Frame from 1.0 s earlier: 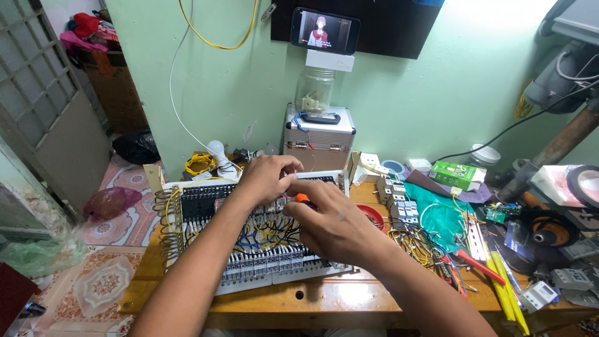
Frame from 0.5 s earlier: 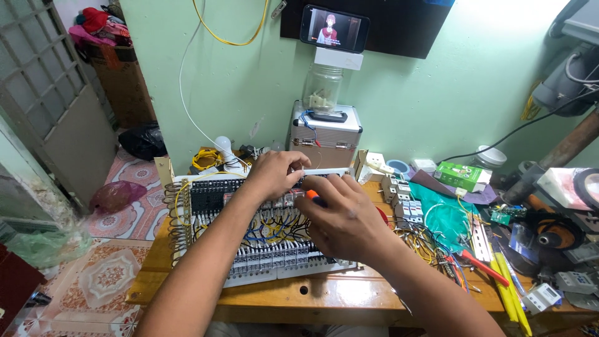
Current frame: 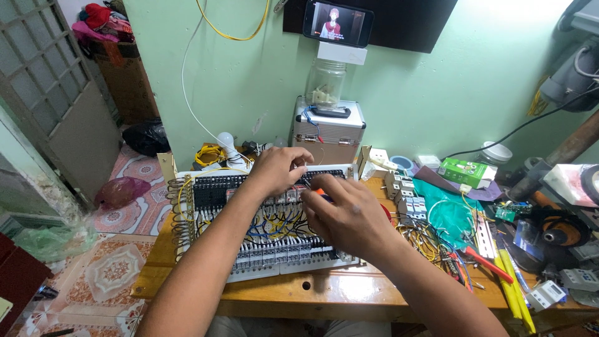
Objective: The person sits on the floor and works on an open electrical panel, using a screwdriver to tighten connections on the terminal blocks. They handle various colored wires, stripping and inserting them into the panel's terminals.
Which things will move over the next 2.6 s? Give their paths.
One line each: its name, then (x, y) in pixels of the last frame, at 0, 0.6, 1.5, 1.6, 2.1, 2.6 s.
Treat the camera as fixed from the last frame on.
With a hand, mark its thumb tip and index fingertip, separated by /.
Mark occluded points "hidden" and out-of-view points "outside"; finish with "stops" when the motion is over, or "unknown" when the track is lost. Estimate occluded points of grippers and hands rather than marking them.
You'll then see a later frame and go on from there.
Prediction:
orange-handled screwdriver: (320, 192) (331, 183) (350, 186) (350, 186) (348, 190) (336, 193)
right hand: (307, 206)/(300, 197) (336, 194)/(327, 188) (359, 193)/(357, 192) (356, 194)/(354, 192) (356, 197)/(353, 195) (343, 201)/(339, 199)

